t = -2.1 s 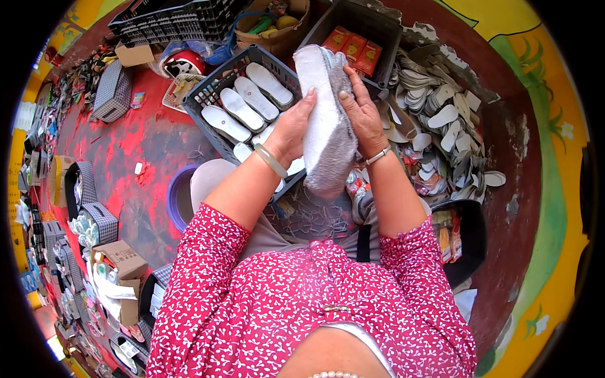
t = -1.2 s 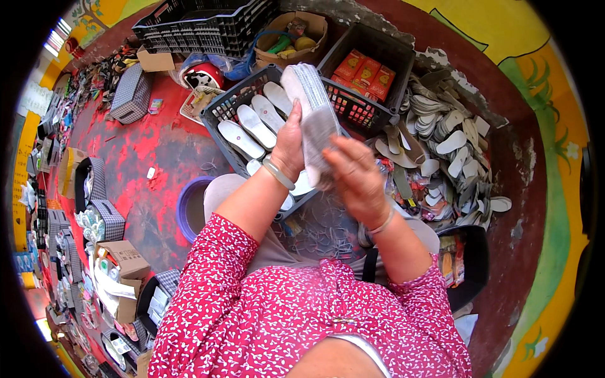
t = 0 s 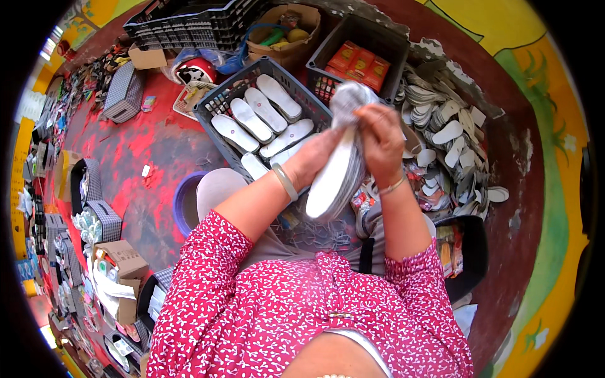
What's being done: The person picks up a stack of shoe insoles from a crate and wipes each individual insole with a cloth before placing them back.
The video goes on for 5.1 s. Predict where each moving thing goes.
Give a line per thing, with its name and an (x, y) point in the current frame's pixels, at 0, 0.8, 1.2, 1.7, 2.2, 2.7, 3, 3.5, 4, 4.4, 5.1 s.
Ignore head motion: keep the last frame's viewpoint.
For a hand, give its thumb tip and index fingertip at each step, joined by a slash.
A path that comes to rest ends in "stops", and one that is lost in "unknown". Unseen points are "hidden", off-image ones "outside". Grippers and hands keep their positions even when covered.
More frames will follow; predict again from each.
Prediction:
stack of white insoles: (338, 170) (291, 108) (298, 119) (291, 105) (303, 88) (290, 102) (323, 129) (345, 162) (344, 149) (301, 106) (333, 150)
grey cloth: (352, 102) (297, 184) (315, 116) (348, 170) (355, 193) (353, 176) (387, 110) (371, 91) (382, 95) (309, 157) (339, 135)
left hand: (339, 125)/(353, 134) (265, 91)/(289, 86) (283, 103)/(309, 99) (265, 91)/(281, 87) (260, 85)/(312, 73) (255, 83)/(297, 83) (300, 99)/(333, 113) (344, 123)/(364, 145) (345, 128)/(350, 131) (283, 90)/(308, 96) (326, 109)/(349, 121)
right hand: (364, 124)/(360, 112) (314, 191)/(304, 188) (335, 137)/(324, 121) (350, 125)/(350, 115) (349, 135)/(324, 138) (357, 124)/(341, 134) (407, 116)/(401, 91) (380, 105)/(386, 90) (383, 109)/(391, 97) (324, 177)/(315, 166) (345, 139)/(347, 127)

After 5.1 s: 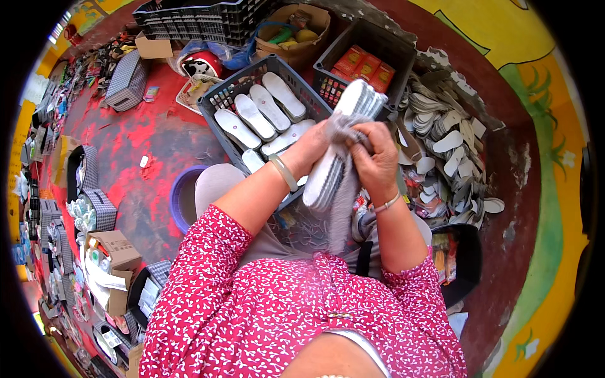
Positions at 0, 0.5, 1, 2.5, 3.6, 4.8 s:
stack of white insoles: (338, 151) (349, 156) (298, 107) (318, 102) (371, 117) (323, 114)
grey cloth: (346, 137) (390, 96) (306, 164) (352, 175) (358, 163) (354, 167)
left hand: (335, 110)/(355, 124) (352, 129)/(361, 142) (276, 85)/(303, 89) (296, 92)/(305, 86) (321, 112)/(320, 105) (319, 118)/(324, 116)
right hand: (352, 141)/(355, 130) (394, 109)/(398, 100) (320, 182)/(315, 175) (360, 132)/(353, 123) (380, 124)/(363, 128) (352, 132)/(354, 118)

